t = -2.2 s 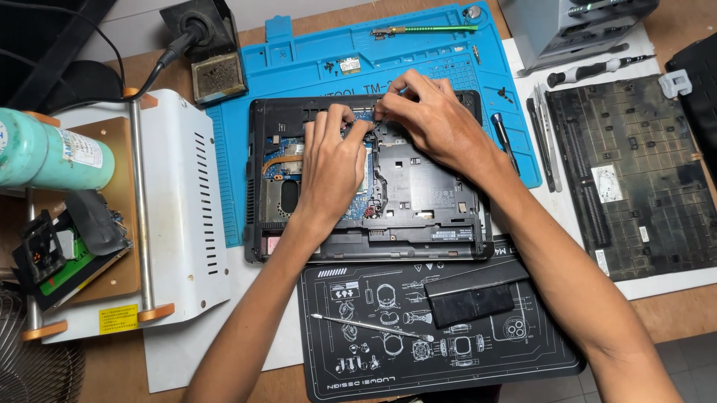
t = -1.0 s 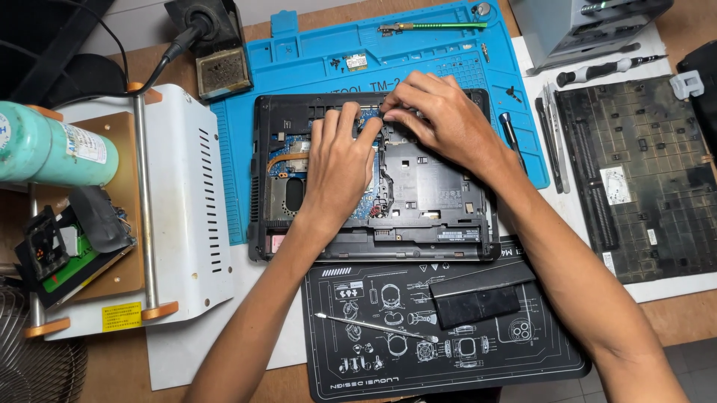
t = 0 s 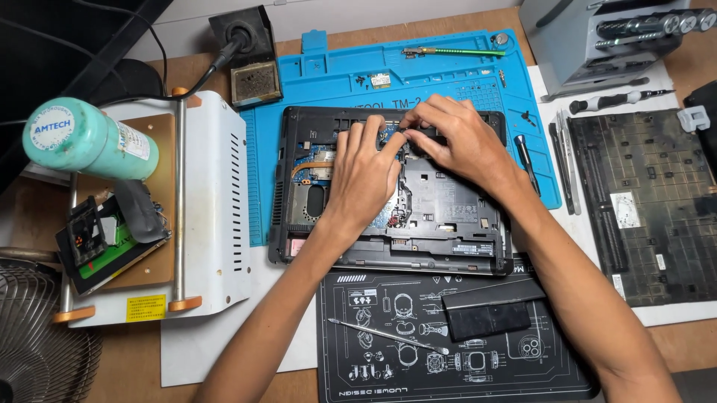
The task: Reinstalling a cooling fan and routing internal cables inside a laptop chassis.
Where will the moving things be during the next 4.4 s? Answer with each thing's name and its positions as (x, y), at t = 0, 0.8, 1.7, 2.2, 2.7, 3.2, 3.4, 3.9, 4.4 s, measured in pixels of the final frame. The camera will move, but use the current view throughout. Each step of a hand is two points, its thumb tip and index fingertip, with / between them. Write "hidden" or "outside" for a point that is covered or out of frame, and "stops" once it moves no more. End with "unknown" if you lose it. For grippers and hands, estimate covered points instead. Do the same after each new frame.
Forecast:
left hand: (387, 155)/(401, 144) (379, 157)/(396, 147) (380, 157)/(398, 147) (377, 154)/(398, 147) stops
right hand: (406, 137)/(408, 128) (405, 135)/(406, 126) (407, 136)/(409, 129) (421, 120)/(417, 118) (420, 131)/(410, 129) (406, 132)/(406, 125) (408, 134)/(409, 126) stops

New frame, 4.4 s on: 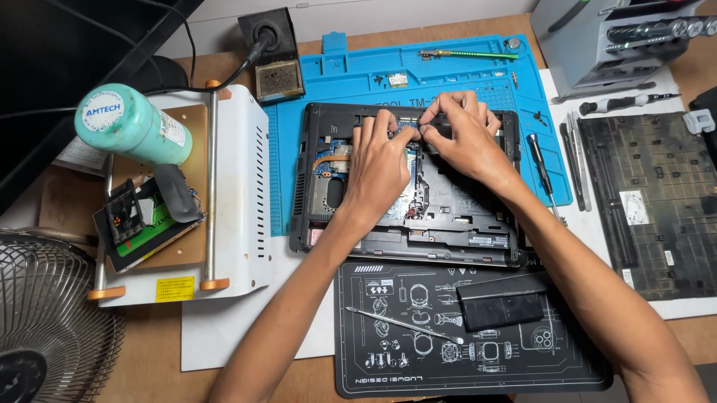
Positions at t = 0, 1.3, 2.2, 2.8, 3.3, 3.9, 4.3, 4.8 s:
left hand: (391, 147)/(414, 142) (389, 149)/(416, 142) (391, 149)/(416, 134) (385, 151)/(419, 134) (383, 151)/(419, 130) (378, 148)/(403, 127) (387, 147)/(420, 130) (390, 148)/(422, 137)
right hand: (425, 136)/(428, 124) (424, 135)/(427, 122) (427, 129)/(425, 120) (428, 125)/(428, 126) (430, 116)/(427, 121) (423, 125)/(426, 121) (424, 128)/(427, 119) (419, 133)/(426, 118)

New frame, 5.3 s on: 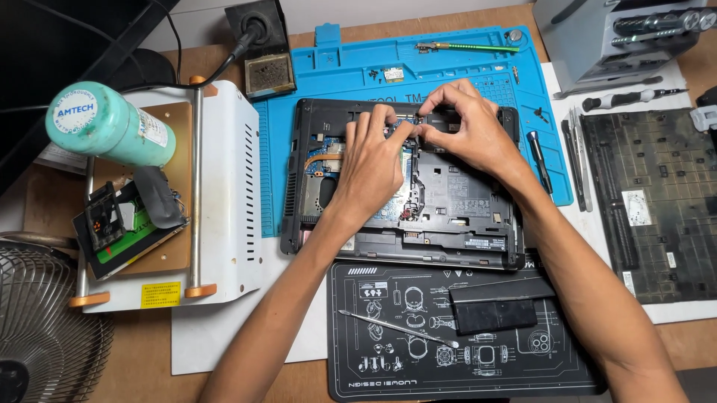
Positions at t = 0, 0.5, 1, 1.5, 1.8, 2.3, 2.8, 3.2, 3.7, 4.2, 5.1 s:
left hand: (384, 147)/(412, 139) (382, 154)/(407, 136) (385, 150)/(409, 143) (385, 148)/(409, 144) (386, 148)/(410, 144) (388, 151)/(409, 139) (385, 152)/(409, 136) (384, 153)/(409, 137) (379, 152)/(402, 130) (378, 140)/(397, 116) (372, 137)/(389, 117)
right hand: (416, 133)/(423, 112) (450, 124)/(424, 133) (442, 114)/(430, 136) (440, 117)/(434, 140) (434, 118)/(432, 135) (460, 107)/(437, 109) (438, 120)/(421, 118) (435, 120)/(421, 118) (442, 124)/(427, 120) (414, 130)/(405, 124) (437, 105)/(422, 97)

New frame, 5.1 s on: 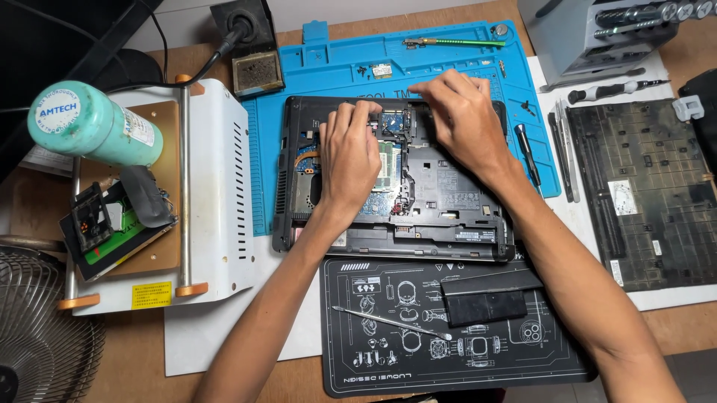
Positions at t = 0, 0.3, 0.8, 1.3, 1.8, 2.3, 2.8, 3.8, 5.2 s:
small wireless card with white label: (382, 71) (382, 71) (382, 71) (387, 73) (391, 75) (396, 77) (410, 105) (400, 101) (393, 117)
left hand: (362, 132)/(378, 112) (358, 131)/(372, 113) (357, 133)/(362, 117) (356, 135)/(361, 117) (356, 136)/(359, 120) (360, 135)/(364, 121) (368, 137)/(381, 116) (382, 136)/(398, 126) (369, 133)/(378, 120)
right hand: (425, 99)/(410, 91) (411, 99)/(408, 92) (389, 82)/(389, 67) (368, 70)/(393, 65) (371, 62)/(396, 70) (402, 72)/(405, 58) (415, 100)/(414, 97) (404, 105)/(404, 95) (411, 127)/(415, 123)

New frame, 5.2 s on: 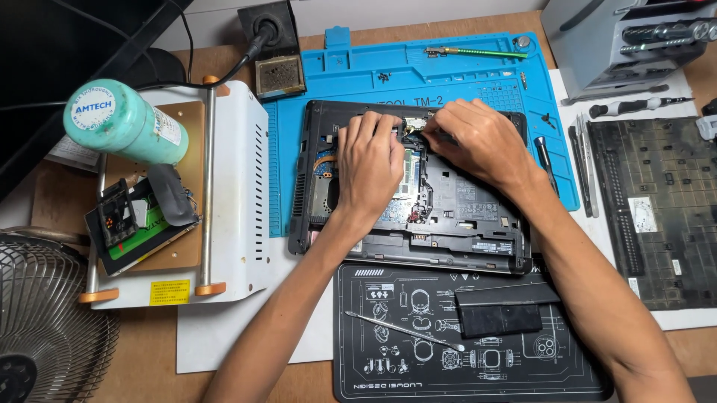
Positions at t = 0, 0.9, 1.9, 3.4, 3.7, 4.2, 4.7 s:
left hand: (390, 139)/(399, 127) (386, 141)/(400, 131) (389, 141)/(400, 133) (401, 132)/(406, 126) stops
right hand: (432, 134)/(436, 131) (427, 134)/(435, 135) (415, 138)/(416, 107) (418, 138)/(422, 126) (418, 138)/(427, 122) (421, 137)/(426, 121) (421, 137)/(423, 127)

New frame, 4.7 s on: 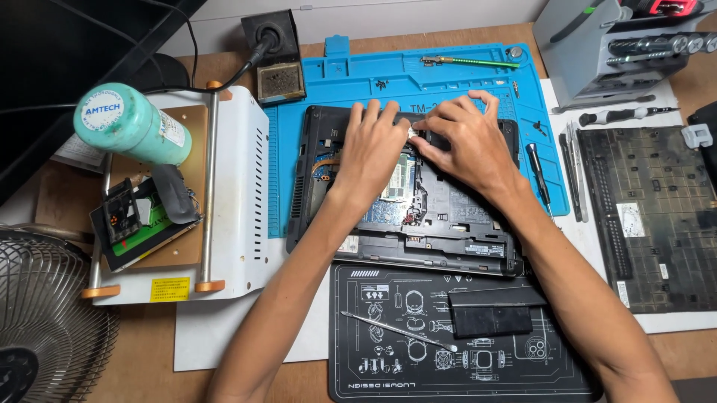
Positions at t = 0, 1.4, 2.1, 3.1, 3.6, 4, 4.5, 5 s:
right hand: (415, 141)/(417, 131) (421, 137)/(420, 129) (421, 137)/(423, 135) (441, 101)/(449, 114) (421, 141)/(424, 130) (419, 140)/(426, 134) (417, 139)/(424, 129) (418, 142)/(420, 130)

